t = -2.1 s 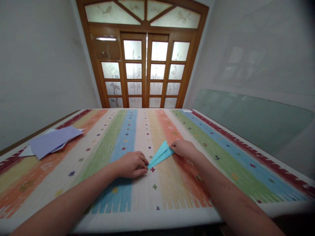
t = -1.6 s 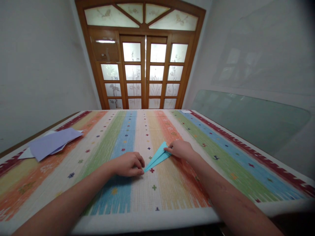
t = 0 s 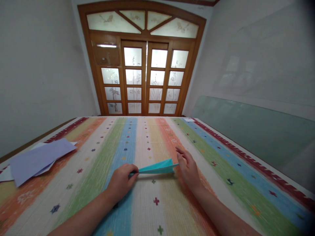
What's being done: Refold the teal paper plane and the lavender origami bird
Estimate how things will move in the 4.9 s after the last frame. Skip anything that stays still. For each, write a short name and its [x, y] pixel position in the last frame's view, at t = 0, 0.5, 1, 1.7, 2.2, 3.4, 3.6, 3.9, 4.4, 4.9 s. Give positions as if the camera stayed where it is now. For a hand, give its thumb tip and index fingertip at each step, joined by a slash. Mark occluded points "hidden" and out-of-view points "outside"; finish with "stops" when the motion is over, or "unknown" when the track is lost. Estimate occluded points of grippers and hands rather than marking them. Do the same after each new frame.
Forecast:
teal paper plane: [158, 168] [154, 164] [139, 170] [130, 167] [144, 174] [149, 169] [148, 170] [148, 172] [130, 194] [153, 199]
left hand: [137, 174]/[138, 173] [135, 172]/[139, 172] [150, 198]/[152, 197] [148, 195]/[147, 189] [140, 184]/[140, 178] [146, 173]/[144, 175] [145, 171]/[143, 175] [145, 178]/[144, 175] [149, 178]/[146, 180] [144, 175]/[149, 175]
right hand: [179, 155]/[176, 148] [159, 181]/[156, 181] [156, 184]/[149, 177] [154, 194]/[154, 191] [159, 170]/[160, 173] [157, 169]/[155, 169] [156, 168]/[156, 170] [156, 170]/[156, 171] [156, 171]/[154, 172] [158, 166]/[159, 168]

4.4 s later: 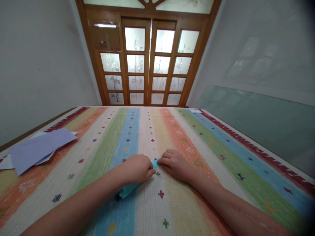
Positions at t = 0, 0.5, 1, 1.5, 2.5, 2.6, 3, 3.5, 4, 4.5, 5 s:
teal paper plane: [133, 187] [157, 192] [158, 192] [165, 169] [161, 172] [161, 172] [163, 168] [161, 172] [166, 167] [166, 169] [167, 164]
left hand: [154, 171]/[150, 173] [148, 168]/[152, 167] [150, 170]/[157, 161] [150, 169]/[149, 166] [156, 166]/[156, 170] [155, 167]/[155, 170] [142, 168]/[142, 171] [156, 168]/[155, 169] [151, 167]/[149, 169] [153, 167]/[152, 169] [151, 164]/[150, 166]
right hand: [161, 164]/[158, 165] [163, 159]/[164, 161] [163, 159]/[164, 162] [167, 159]/[164, 156] [161, 166]/[163, 169] [162, 166]/[164, 169] [168, 161]/[170, 165] [162, 167]/[163, 170] [180, 151]/[180, 154] [169, 159]/[169, 160] [179, 148]/[180, 151]

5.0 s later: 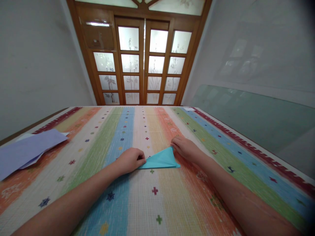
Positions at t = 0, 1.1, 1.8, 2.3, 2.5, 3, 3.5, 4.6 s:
teal paper plane: [161, 160] [154, 167] [160, 164] [156, 166] [148, 167] stops
left hand: [145, 161]/[144, 163] [140, 167]/[142, 170] [136, 167]/[138, 169] [137, 168]/[141, 169] [138, 169]/[142, 170] [140, 171]/[142, 172] [141, 176]/[142, 177] [135, 170]/[136, 172]
right hand: [172, 144]/[174, 147] [161, 163]/[163, 165] [172, 160]/[170, 158] [165, 164]/[156, 164] [158, 170]/[146, 167] [152, 172]/[146, 170] [150, 170]/[144, 169] [151, 170]/[143, 168]

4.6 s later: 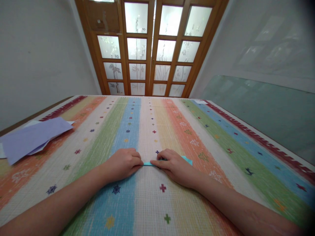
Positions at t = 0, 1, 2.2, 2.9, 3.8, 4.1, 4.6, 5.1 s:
teal paper plane: [154, 163] [150, 163] [153, 164] [158, 164] [174, 175] [171, 190] [158, 189] [155, 191]
left hand: [141, 166]/[143, 167] [143, 166]/[146, 166] [146, 168]/[149, 167] [145, 168]/[147, 168] [142, 165]/[149, 161] [141, 159]/[146, 150] [139, 146]/[141, 148] [139, 147]/[143, 151]
right hand: [159, 166]/[150, 164] [158, 167]/[150, 165] [158, 165]/[159, 167] [164, 162]/[164, 163] [152, 173]/[155, 169] [146, 176]/[149, 174] [134, 161]/[137, 165] [137, 158]/[136, 166]

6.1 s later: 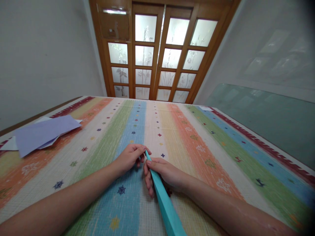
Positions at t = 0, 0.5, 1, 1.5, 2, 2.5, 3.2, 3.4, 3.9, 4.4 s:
left hand: [147, 146]/[150, 155] [147, 145]/[145, 152] [147, 145]/[144, 153] [146, 147]/[148, 149] [147, 148]/[145, 151] [148, 149]/[146, 152] [148, 150]/[146, 151] [149, 151]/[146, 152] [151, 152]/[148, 158] [151, 155]/[147, 161]
right hand: [146, 160]/[145, 172] [145, 161]/[143, 170] [145, 161]/[143, 169] [146, 159]/[142, 168] [146, 160]/[141, 168] [146, 161]/[141, 168] [146, 163]/[141, 171] [146, 163]/[141, 172] [148, 158]/[142, 168] [147, 158]/[140, 165]

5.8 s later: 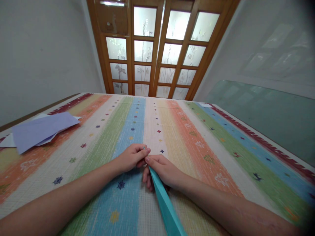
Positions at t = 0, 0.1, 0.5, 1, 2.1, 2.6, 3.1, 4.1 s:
teal paper plane: [163, 197] [164, 196] [155, 175] [149, 155] [164, 147] [158, 146] [156, 142] [157, 144]
left hand: [152, 150]/[145, 161] [148, 145]/[143, 155] [136, 133]/[133, 141] [126, 126]/[122, 134] [141, 143]/[140, 140] [140, 147]/[144, 149] [143, 148]/[148, 149] [143, 151]/[147, 150]
right hand: [144, 156]/[139, 169] [143, 157]/[138, 169] [147, 161]/[144, 173] [159, 162]/[163, 172] [179, 147]/[184, 154] [181, 127]/[178, 131] [168, 143]/[166, 140] [168, 142]/[165, 137]

